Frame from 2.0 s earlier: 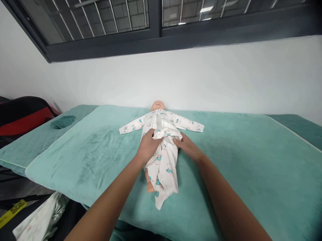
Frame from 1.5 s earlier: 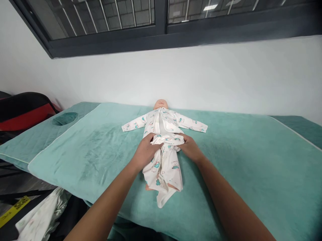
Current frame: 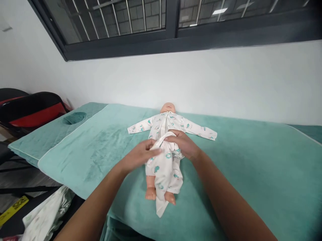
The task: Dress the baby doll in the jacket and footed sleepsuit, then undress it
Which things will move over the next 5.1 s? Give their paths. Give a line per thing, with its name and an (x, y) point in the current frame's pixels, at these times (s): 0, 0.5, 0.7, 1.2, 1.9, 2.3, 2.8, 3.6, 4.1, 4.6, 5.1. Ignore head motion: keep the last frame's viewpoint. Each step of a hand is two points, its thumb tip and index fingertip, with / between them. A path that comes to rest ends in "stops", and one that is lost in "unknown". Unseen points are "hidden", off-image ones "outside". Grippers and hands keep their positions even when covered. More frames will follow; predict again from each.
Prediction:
white printed baby pants: (165, 164) (163, 163) (162, 163) (161, 178) (158, 192) (160, 186) (156, 183) (155, 167) (155, 168) (160, 167) (161, 168)
baby doll: (166, 131) (167, 131) (167, 131) (165, 140) (165, 140) (165, 140) (163, 142) (164, 137) stops
left hand: (164, 149)/(160, 151) (156, 141)/(160, 143) (156, 146)/(159, 144) (147, 165)/(149, 161) (144, 194)/(144, 185) (145, 184)/(146, 182) (141, 164)/(143, 167) (145, 142)/(146, 143) (145, 146)/(145, 144) (142, 141)/(143, 137) (160, 136)/(162, 132)
right hand: (162, 139)/(162, 140) (158, 147)/(155, 146) (159, 143)/(154, 140) (155, 161)/(154, 159) (157, 175)/(156, 173) (155, 177)/(159, 171) (154, 175)/(155, 167) (157, 152)/(155, 153) (159, 153)/(157, 152) (166, 135)/(167, 134) (175, 128)/(177, 132)

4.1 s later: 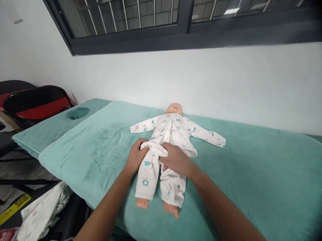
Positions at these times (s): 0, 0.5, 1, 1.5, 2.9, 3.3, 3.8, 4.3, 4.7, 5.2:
white printed baby pants: (157, 173) (163, 173) (165, 174) (165, 174) (165, 164) (166, 159) (167, 161) (171, 158) (174, 157) (173, 153)
white printed baby jacket: (173, 131) (170, 128) (174, 125) (176, 133) (138, 120) stops
baby doll: (171, 140) (171, 140) (171, 140) (171, 140) (171, 140) (171, 140) (158, 123) (158, 121) stops
left hand: (148, 148)/(149, 146) (146, 143)/(146, 138) (165, 138)/(167, 134) (133, 132)/(134, 132) (150, 134)/(150, 136) (156, 125)/(155, 128) (151, 140)/(154, 136) (151, 138)/(155, 137) (154, 137)/(158, 138) (153, 134)/(156, 130)
right hand: (163, 157)/(161, 156) (173, 138)/(174, 137) (183, 131)/(184, 136) (222, 144)/(225, 147) (184, 137)/(188, 140) (182, 128)/(187, 132) (185, 136)/(186, 140) (185, 141)/(184, 137) (185, 140)/(187, 137) (183, 139)/(184, 136)

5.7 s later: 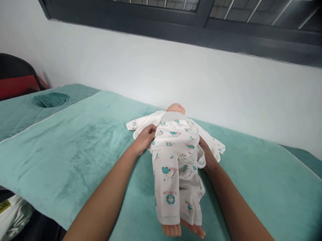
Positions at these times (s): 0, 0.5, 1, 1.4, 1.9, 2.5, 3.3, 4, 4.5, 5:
white printed baby pants: (178, 161) (170, 157) (170, 160) (170, 158) (170, 159) (169, 158) (169, 160) (171, 158) (170, 161) (169, 164)
left hand: (160, 135)/(158, 134) (155, 131)/(152, 129) (160, 128)/(160, 128) (159, 124)/(157, 125) (164, 120)/(164, 120) (160, 114)/(158, 117) (163, 117)/(165, 116) (184, 118)/(183, 122) (189, 123)/(183, 128) (186, 125)/(179, 130)
right hand: (188, 144)/(188, 137) (187, 142)/(187, 138) (189, 140)/(190, 137) (195, 133)/(190, 132) (191, 125)/(188, 125) (177, 112)/(178, 114) (191, 130)/(189, 131) (191, 128)/(192, 128) (193, 133)/(193, 138) (196, 142)/(199, 149)

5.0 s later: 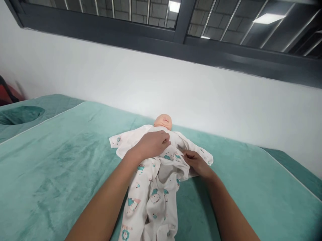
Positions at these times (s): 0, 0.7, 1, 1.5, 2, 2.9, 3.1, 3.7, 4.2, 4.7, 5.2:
white printed baby pants: (153, 186) (161, 184) (160, 178) (160, 178) (160, 182) (161, 178) (159, 178) (161, 177) (164, 177) (160, 177) (161, 178)
left hand: (169, 140)/(163, 146) (171, 140)/(159, 145) (154, 125)/(145, 131) (153, 129)/(151, 134) (146, 135)/(148, 138) unknown
right hand: (181, 157)/(186, 163) (168, 131)/(166, 134) (167, 131)/(167, 135) (169, 132)/(171, 130) (178, 142)/(179, 143) (178, 148)/(180, 149) (178, 146)/(181, 148) (181, 146)/(179, 141) (181, 141)/(181, 140) (180, 138)/(178, 135) (176, 134)/(174, 134)

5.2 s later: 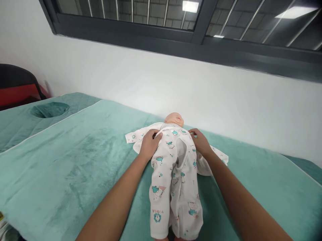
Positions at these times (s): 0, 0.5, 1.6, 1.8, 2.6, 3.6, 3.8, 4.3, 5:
white printed baby pants: (175, 175) (173, 172) (169, 177) (168, 179) (168, 186) (171, 196) (170, 197) (172, 197) (171, 188)
left hand: (161, 134)/(162, 134) (154, 133)/(156, 134) outside/(154, 219) outside/(151, 231) outside/(180, 240) outside outside (153, 211)/(149, 203) (145, 217)/(142, 224)
right hand: (190, 134)/(187, 134) (171, 122)/(175, 124) (159, 232)/outside outside outside/(188, 231) outside outside (187, 153)/(183, 154) (167, 125)/(169, 127)

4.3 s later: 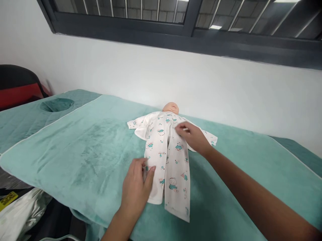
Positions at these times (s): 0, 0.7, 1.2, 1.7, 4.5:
left hand: (153, 170)/(150, 166) (147, 175)/(145, 181) unknown
right hand: (178, 129)/(176, 131) (163, 112)/(166, 114) (169, 117)/(165, 116) (167, 120)/(161, 118) unknown

